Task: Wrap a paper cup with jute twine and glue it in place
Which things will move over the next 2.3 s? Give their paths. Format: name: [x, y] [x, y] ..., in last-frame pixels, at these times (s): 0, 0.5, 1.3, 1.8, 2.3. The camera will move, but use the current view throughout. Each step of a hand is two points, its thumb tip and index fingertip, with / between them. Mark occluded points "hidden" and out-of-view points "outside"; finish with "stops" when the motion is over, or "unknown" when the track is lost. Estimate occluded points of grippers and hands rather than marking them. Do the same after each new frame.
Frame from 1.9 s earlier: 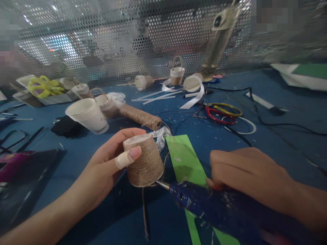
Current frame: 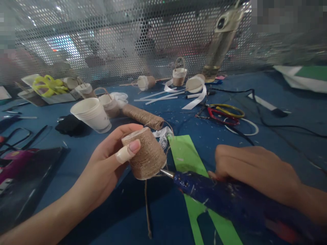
twine-wrapped paper cup: [145, 154] [135, 150] [123, 162] [129, 159] [129, 162]
blue hot glue gun: [235, 203] [210, 157] [173, 146] stops
jute twine strand: [167, 157] [167, 157] [154, 187] [160, 179] [166, 173]
left hand: [143, 138]/[141, 133] [126, 128]/[130, 124] [107, 138]/[125, 126] [123, 136]/[134, 131] [120, 138]/[131, 134]
right hand: [214, 168]/[223, 185] [209, 155]/[199, 146] [162, 195]/[161, 196] [171, 175]/[180, 182] [171, 166]/[184, 183]

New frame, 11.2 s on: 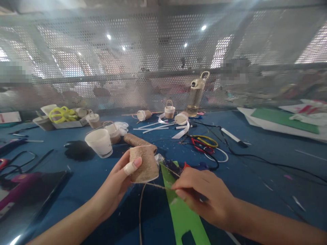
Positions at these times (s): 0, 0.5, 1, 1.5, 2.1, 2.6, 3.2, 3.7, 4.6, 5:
twine-wrapped paper cup: [144, 164] [149, 171] [147, 168] [147, 170] [144, 167] [144, 164] [146, 166] [149, 173] stops
jute twine spool: [139, 143] [146, 142] [151, 138] [153, 140] stops
jute twine strand: [163, 187] [170, 191] [170, 183] [169, 182] [168, 179] [169, 178] [169, 175] [169, 176] stops
left hand: [144, 155]/[147, 150] [149, 158]/[151, 155] [148, 158]/[150, 154] [149, 158]/[152, 156] [141, 153]/[149, 158] [143, 153]/[146, 151] [146, 156]/[149, 153] [152, 161]/[154, 159] [148, 157]/[152, 156] [151, 159]/[154, 158]
right hand: [179, 188]/[175, 193] [187, 186]/[179, 188] [181, 180]/[177, 184] [181, 176]/[178, 182] [180, 178]/[181, 188] [180, 180]/[180, 190] [181, 178]/[180, 187] [181, 176]/[179, 185] [180, 179]/[179, 187] [178, 180]/[177, 187]

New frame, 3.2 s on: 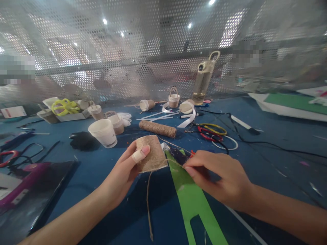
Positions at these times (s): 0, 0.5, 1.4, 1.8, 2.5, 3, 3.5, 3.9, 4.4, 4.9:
twine-wrapped paper cup: [151, 154] [155, 160] [153, 157] [154, 159] [160, 171] [164, 180] [165, 184] [165, 187] [167, 192] [166, 192]
jute twine strand: [176, 163] [176, 164] [176, 165] [177, 166] [179, 170] [181, 170] [184, 155] [185, 155] [188, 159] [186, 158]
left hand: [151, 143]/[154, 142] [158, 149]/[159, 147] [154, 145]/[157, 144] [157, 146]/[159, 146] [166, 159]/[163, 153] [172, 170]/[169, 161] [176, 179]/[170, 165] [177, 184]/[172, 168] [176, 195]/[174, 174] [178, 194]/[174, 174]
right hand: [189, 165]/[188, 174] [188, 163]/[187, 171] [187, 166]/[186, 174] [185, 167]/[184, 174] [185, 169]/[184, 176] [185, 172]/[184, 179] [186, 174]/[187, 183] [187, 178]/[191, 188] [188, 183]/[195, 193] [189, 183]/[196, 195]

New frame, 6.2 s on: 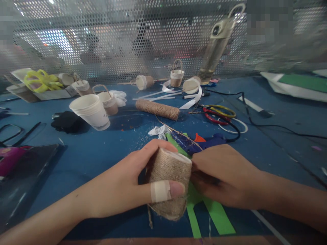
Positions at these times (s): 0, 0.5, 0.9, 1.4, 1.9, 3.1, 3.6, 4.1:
left hand: [182, 184]/[178, 162] [183, 186]/[180, 163] [183, 184]/[179, 163] [184, 188]/[178, 165] [186, 192]/[177, 161] [182, 194]/[179, 166] [185, 194]/[179, 166] [187, 195]/[179, 167]

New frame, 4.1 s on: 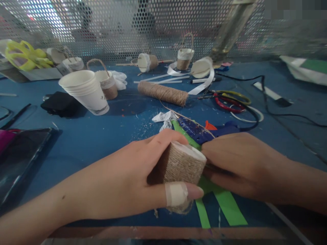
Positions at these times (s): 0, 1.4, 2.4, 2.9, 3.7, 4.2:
left hand: [203, 188]/[190, 156] [201, 196]/[188, 161] [201, 195]/[189, 158] [201, 195]/[188, 162] [204, 199]/[188, 162] [205, 201]/[191, 160]
right hand: [201, 162]/[214, 174] [204, 170]/[213, 177] [205, 170]/[214, 176] [203, 169]/[214, 178] stops

